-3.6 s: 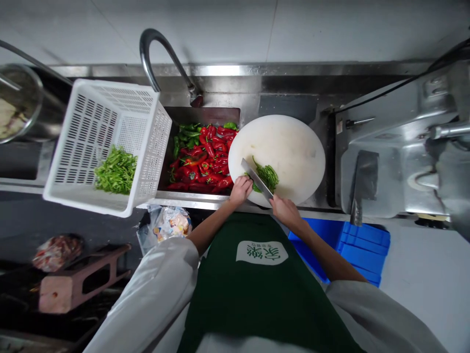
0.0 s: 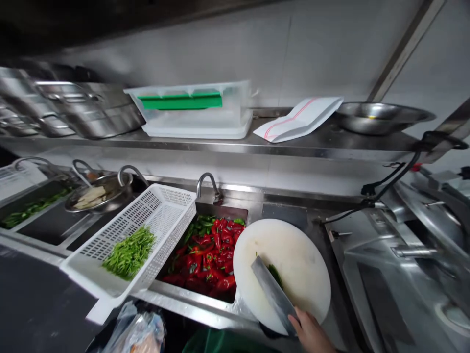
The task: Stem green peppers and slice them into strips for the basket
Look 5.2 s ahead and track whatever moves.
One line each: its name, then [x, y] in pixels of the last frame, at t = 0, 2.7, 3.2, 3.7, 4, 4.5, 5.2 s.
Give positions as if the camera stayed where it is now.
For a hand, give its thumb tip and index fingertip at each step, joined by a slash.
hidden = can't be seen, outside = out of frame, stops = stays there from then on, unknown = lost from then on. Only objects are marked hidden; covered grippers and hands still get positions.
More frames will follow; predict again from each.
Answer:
steel cleaver with black handle: [273, 292] [276, 296] [280, 300] [282, 302] [281, 301] [280, 296] [280, 294]
smartphone: hidden [226, 283] [231, 273] [236, 280] stops
right hand: [291, 317]/[288, 312] [291, 319]/[290, 327] [293, 318]/[294, 326] [292, 318]/[294, 325] stops

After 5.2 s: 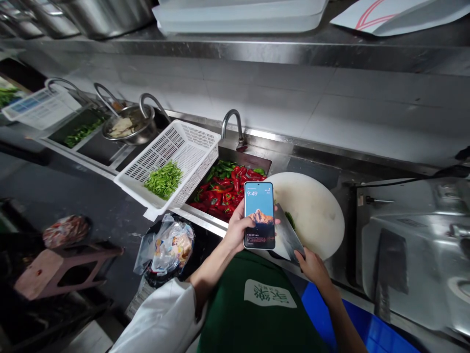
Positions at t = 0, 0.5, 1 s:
left hand: [258, 219]/[259, 191] [247, 199]/[266, 199] unknown

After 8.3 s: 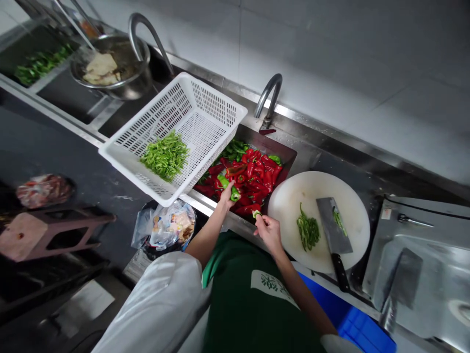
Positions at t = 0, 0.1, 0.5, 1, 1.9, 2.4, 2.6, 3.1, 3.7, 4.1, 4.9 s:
steel cleaver with black handle: [334, 227] [334, 227] [334, 227] [334, 227] [334, 227] [334, 227] [334, 227] [334, 227] [333, 224] [321, 229] [325, 229]
long green pepper: [229, 188] [232, 185] [218, 192] [131, 255] [108, 254] [94, 263] [93, 260] [159, 241] [236, 218] [232, 219] [305, 221]
pile of green pepper strips: [308, 230] [308, 230] [308, 230] [308, 230] [308, 230] [308, 230] [308, 230] [308, 230] [308, 230] [318, 233] [341, 237]
green pepper stem: [256, 214] [247, 222] hidden hidden hidden hidden hidden hidden hidden hidden hidden
left hand: [237, 178]/[237, 186] [235, 178]/[237, 186] [217, 183]/[225, 191] [113, 251]/[119, 249] [100, 248]/[109, 250] [86, 254]/[95, 259] [81, 258]/[83, 260] unknown
right hand: [257, 214]/[256, 226] [246, 220]/[247, 231] unknown

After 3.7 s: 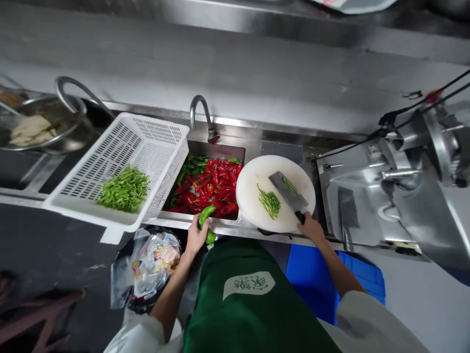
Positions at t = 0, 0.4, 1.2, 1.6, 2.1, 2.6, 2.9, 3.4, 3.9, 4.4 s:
steel cleaver with black handle: [289, 192] [276, 196] [281, 196] [261, 202] [264, 209] [263, 208] [266, 211] [266, 208] [271, 203] [281, 191]
long green pepper: [206, 218] [202, 219] [264, 197] [253, 205] [253, 205] [253, 205] [253, 205] [253, 205] [256, 197] [253, 192]
pile of green pepper strips: [269, 203] [275, 201] [287, 197] stops
left hand: [207, 220]/[204, 216] [206, 220]/[201, 220] [265, 206]/[263, 194] [225, 205]/[224, 198] [276, 188]/[279, 175] [278, 187]/[282, 176] [281, 189]/[286, 178] [271, 184]/[274, 179] [252, 201]/[253, 199] [247, 189]/[250, 188]
right hand: [302, 224]/[304, 217] [294, 224]/[297, 234] [286, 226]/[289, 227] [266, 232]/[269, 233] [260, 235]/[265, 236] [259, 231]/[263, 234] [260, 230]/[264, 234] [260, 228]/[265, 232] [267, 230]/[271, 233] [279, 223]/[282, 228]

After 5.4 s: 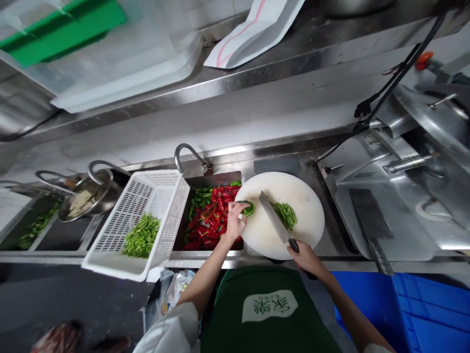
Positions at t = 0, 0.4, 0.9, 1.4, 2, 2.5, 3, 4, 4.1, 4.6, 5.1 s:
steel cleaver with black handle: [274, 218] [274, 217] [271, 212] [267, 210] [264, 207] [263, 208] [263, 209] stops
long green pepper: [248, 209] [262, 222] [257, 220] stops
left hand: [246, 214]/[251, 207] [259, 223]/[263, 218] [265, 222]/[266, 219] [266, 221]/[267, 219] [265, 221]/[266, 219] [264, 219]/[265, 218] [260, 220]/[262, 218] [258, 221]/[262, 217] [258, 221]/[262, 217] [255, 219]/[257, 217] [256, 221]/[258, 218]
right hand: [287, 246]/[291, 251] [284, 244]/[285, 247] [284, 234]/[284, 234] [281, 233]/[282, 232] [278, 233]/[280, 233] [275, 233]/[277, 234] [274, 231]/[276, 230] [270, 235]/[272, 235] [270, 234]/[271, 235] [268, 234]/[270, 232] [271, 237]/[273, 237]

